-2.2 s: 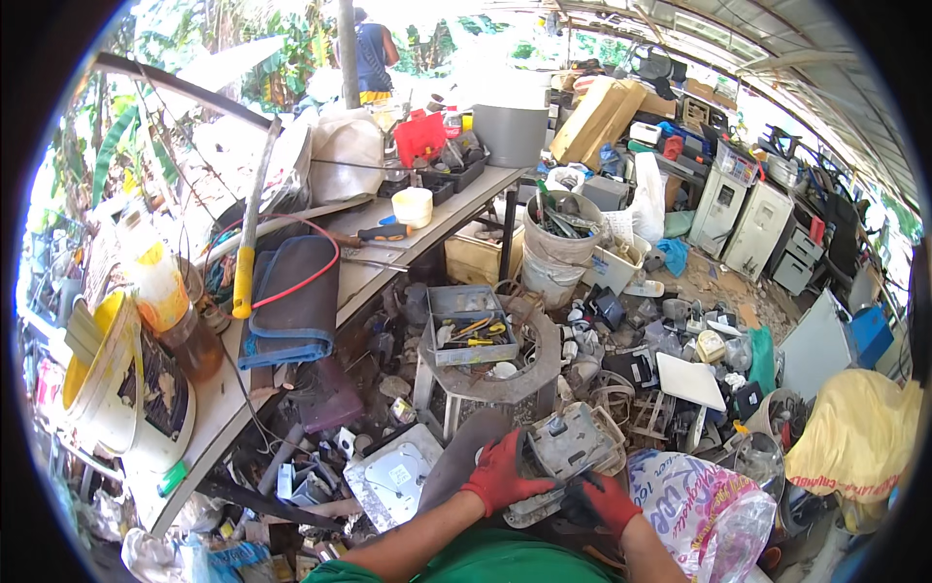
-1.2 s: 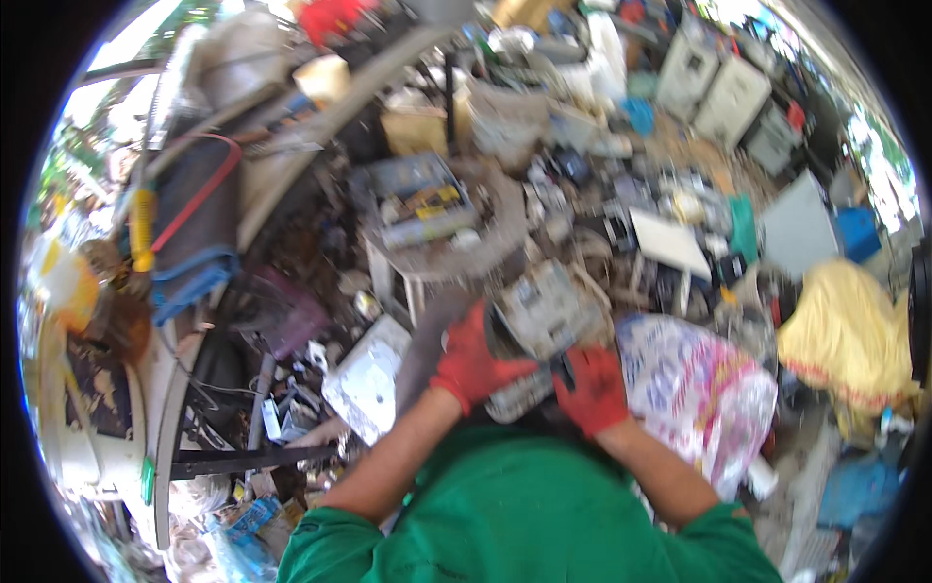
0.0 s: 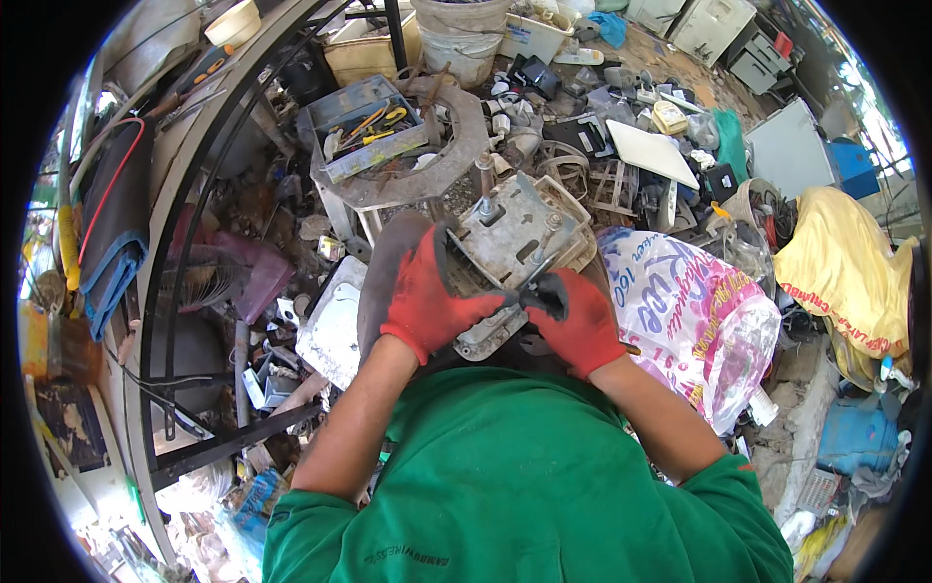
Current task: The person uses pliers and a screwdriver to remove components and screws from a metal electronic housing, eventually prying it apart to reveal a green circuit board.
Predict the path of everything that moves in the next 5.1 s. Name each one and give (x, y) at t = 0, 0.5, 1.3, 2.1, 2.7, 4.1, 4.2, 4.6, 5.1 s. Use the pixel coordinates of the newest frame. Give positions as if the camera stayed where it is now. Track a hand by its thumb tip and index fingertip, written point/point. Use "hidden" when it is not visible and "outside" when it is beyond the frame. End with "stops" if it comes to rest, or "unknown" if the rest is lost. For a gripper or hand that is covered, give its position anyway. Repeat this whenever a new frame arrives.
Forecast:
left hand: (497, 302)/(442, 225) (496, 303)/(439, 220) (499, 302)/(443, 223) (498, 299)/(441, 220) (497, 301)/(443, 220) (357, 207)/(336, 195) (364, 204)/(343, 190) (365, 202)/(351, 187) (362, 190)/(347, 180)
right hand: (533, 307)/(545, 284) (543, 279)/(528, 295) (533, 306)/(546, 285) (544, 284)/(534, 291) (535, 303)/(547, 283) (546, 294)/(544, 276) (545, 295)/(540, 278) (543, 302)/(551, 277) (546, 294)/(542, 285)

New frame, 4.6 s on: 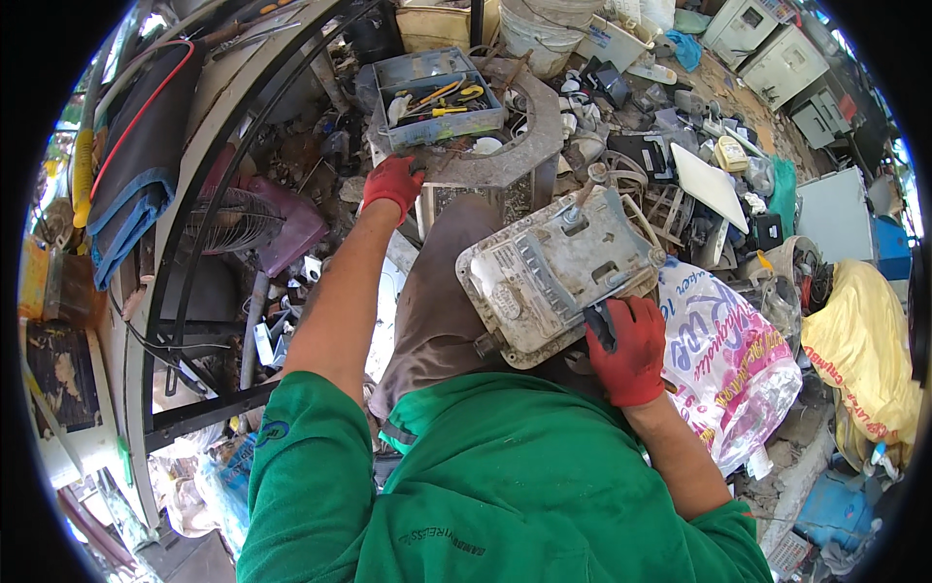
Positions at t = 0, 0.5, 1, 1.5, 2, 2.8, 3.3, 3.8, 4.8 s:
gray metal electronic housing with mounting bracket and long bolts: (559, 274) (557, 271) (555, 271) (570, 270) stops
left hand: (422, 175)/(408, 157) (421, 163)/(406, 149) (386, 170)/(385, 160) (529, 292)/(509, 219) (557, 318)/(519, 219) (555, 317)/(520, 223) (557, 314)/(523, 220) (560, 315)/(524, 223) (552, 314)/(513, 217)

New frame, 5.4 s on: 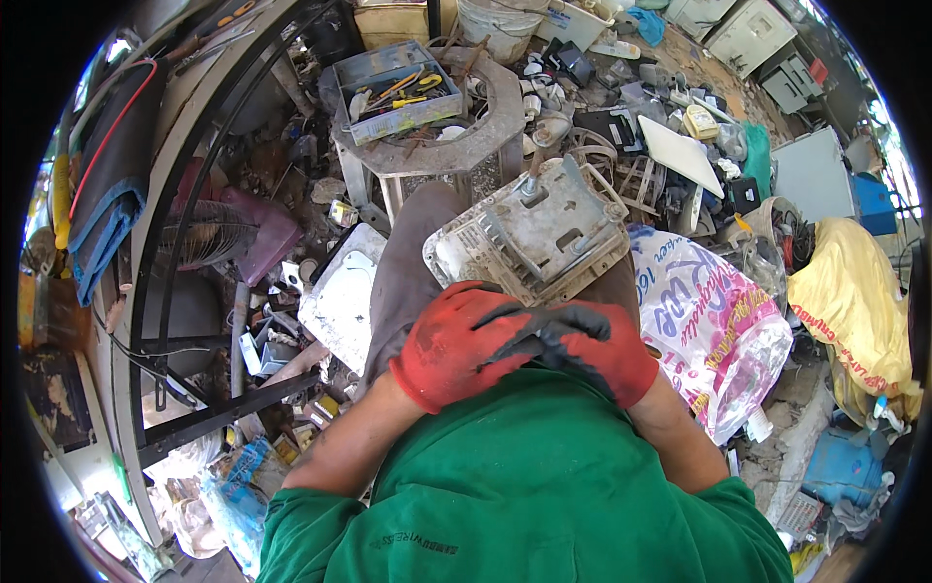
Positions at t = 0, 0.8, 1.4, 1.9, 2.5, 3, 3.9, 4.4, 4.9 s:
gray metal electronic housing with mounting bracket and long bolts: (529, 236) (544, 243) (546, 240) (549, 180) (521, 176) (496, 183) (523, 276) (542, 271) (555, 257)
pliers with yellow-orange handles: (603, 367) (603, 367) (603, 367) (603, 367) (598, 360) (595, 355) (633, 366) (614, 360) (607, 361)
left hand: (521, 364)/(531, 319) (516, 300)/(480, 169) (529, 283)/(505, 227) (510, 304)/(553, 286) (455, 147)/(454, 134) (483, 135)/(474, 124) (588, 272)/(589, 266) (710, 160)/(709, 171) (536, 339)/(529, 265)
right hand: (563, 341)/(543, 327) (604, 310)/(635, 255) (595, 264)/(608, 231) (609, 280)/(602, 235) (515, 284)/(519, 238) (609, 405)/(616, 367) (672, 395)/(653, 377) (654, 385)/(625, 374) (645, 375)/(624, 374)

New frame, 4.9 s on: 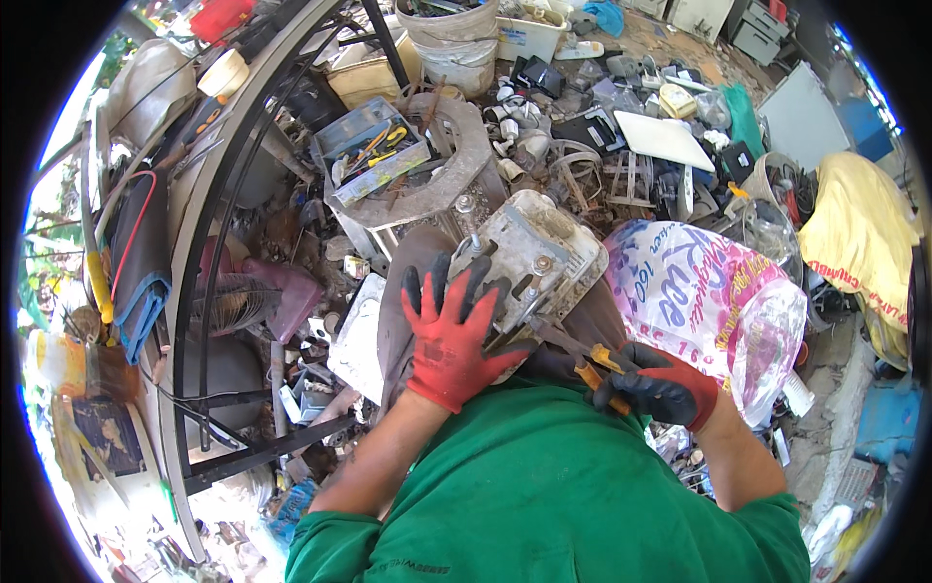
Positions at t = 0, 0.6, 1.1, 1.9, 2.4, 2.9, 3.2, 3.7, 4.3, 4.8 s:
gray metal electronic housing with mounting bracket and long bolts: (518, 274) (512, 265) (504, 276) (507, 272) (507, 276) (502, 270) (494, 269) (498, 270) (492, 278) (483, 259)
pliers with yellow-orange handles: (591, 363) (594, 348) (585, 358) (594, 358) (592, 348) (587, 339) (592, 351) (600, 350) (594, 360) (592, 344)
left hand: (519, 354)/(495, 287) (528, 346)/(494, 286) (498, 288)/(460, 238) (483, 277)/(461, 243) (468, 271)/(458, 238) (466, 275)/(460, 239) (466, 273)/(459, 237) (474, 270)/(457, 232) (481, 269)/(465, 234) (530, 266)/(469, 158)
right hand: (626, 371)/(610, 373) (623, 350)/(602, 348) (600, 385)/(579, 383) (606, 399)/(593, 373) (610, 391)/(597, 371) (612, 374)/(594, 381) (612, 394)/(602, 384) (610, 401)/(608, 367) (607, 401)/(600, 383) (613, 389)/(593, 385)

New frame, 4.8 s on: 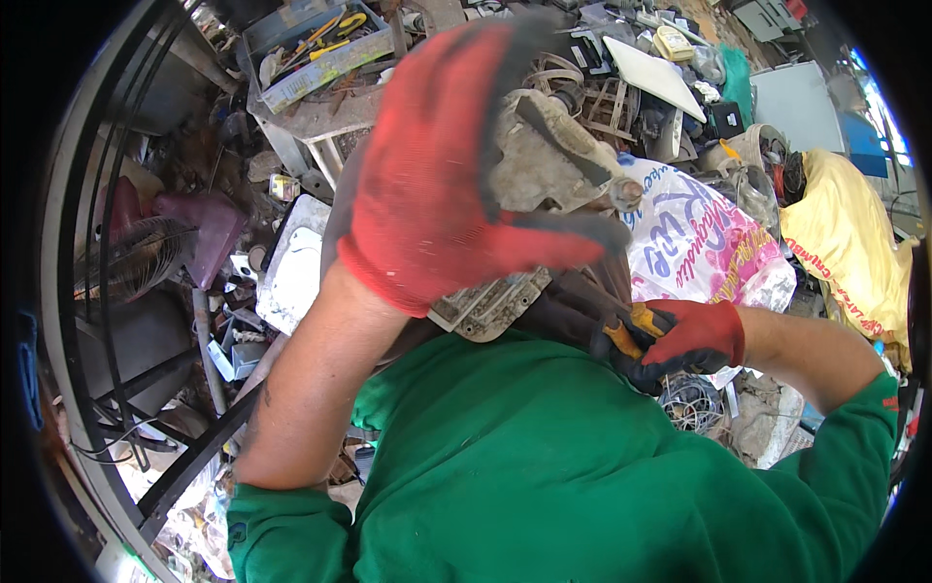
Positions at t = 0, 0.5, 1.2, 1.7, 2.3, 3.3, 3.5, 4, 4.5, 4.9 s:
gray metal electronic housing with mounting bracket and long bolts: (524, 204) (512, 208) (516, 209) (567, 200) (608, 216) (543, 206) (493, 205) (562, 227) (557, 229) (554, 231)
pliers with yellow-orange handles: (623, 318) (612, 318) (606, 329) (623, 317) (596, 312) (585, 305) (599, 313) (590, 309) (593, 300) (583, 278)
left hand: (584, 220)/(534, 37) (613, 203)/(583, 75) (620, 209)/(596, 82) (465, 253)/(366, 132) (539, 233)/(523, 178) (512, 236)/(509, 169) (561, 255)/(573, 196) (536, 224)/(541, 184) (540, 225)/(537, 187) (546, 226)/(546, 189)
right hand: (638, 370)/(604, 355) (616, 365)/(601, 312) (609, 374)/(587, 322) (634, 360)/(601, 310) (615, 358)/(588, 339) (600, 348)/(576, 283) (608, 357)/(590, 293) (607, 346)/(573, 311) (614, 326)/(576, 313) (591, 323)/(598, 257)

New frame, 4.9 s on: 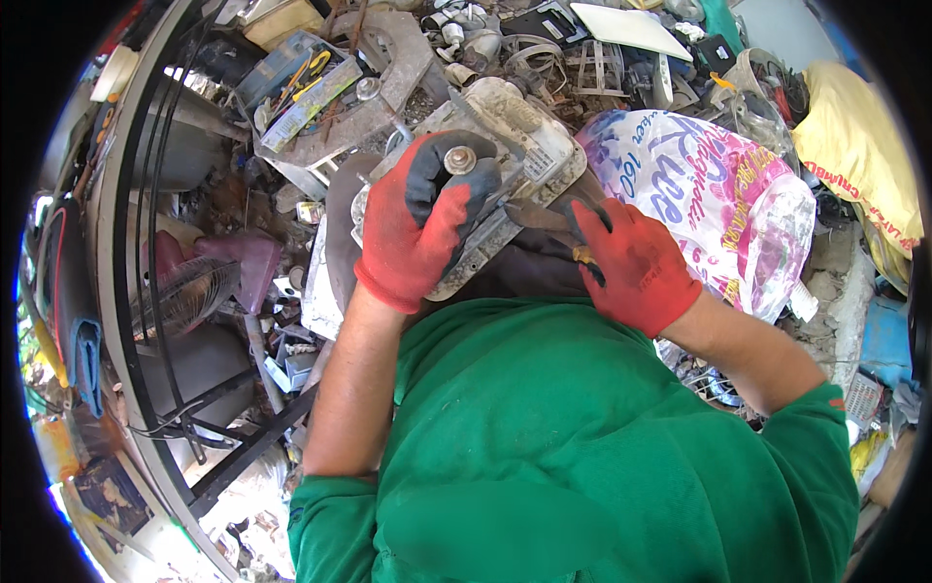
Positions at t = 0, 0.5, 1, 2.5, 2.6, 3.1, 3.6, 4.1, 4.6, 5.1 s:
gray metal electronic housing with mounting bracket and long bolts: (473, 182) (461, 187) (453, 192) (459, 182) (457, 180) (457, 187) (460, 187) (467, 185) stops
pliers with yellow-orange handles: (571, 233) hidden hidden (559, 276) (559, 276) (559, 276) (559, 276) hidden hidden hidden
left hand: (474, 182)/(479, 152) (478, 180)/(477, 147) (478, 189)/(470, 146) (385, 47)/(414, 58) (386, 51)/(412, 57) (409, 70)/(428, 68) (408, 73)/(434, 74) (415, 89)/(438, 84) (430, 110)/(437, 103) (438, 124)/(443, 120)
right hand: (587, 277)/(580, 209) (539, 221)/(528, 225) (522, 202)/(514, 201) (483, 165)/(502, 129) (487, 168)/(504, 128) (502, 177)/(516, 138) (495, 189)/(504, 145) (486, 196)/(504, 158) (495, 199)/(510, 161) (494, 204)/(514, 170)

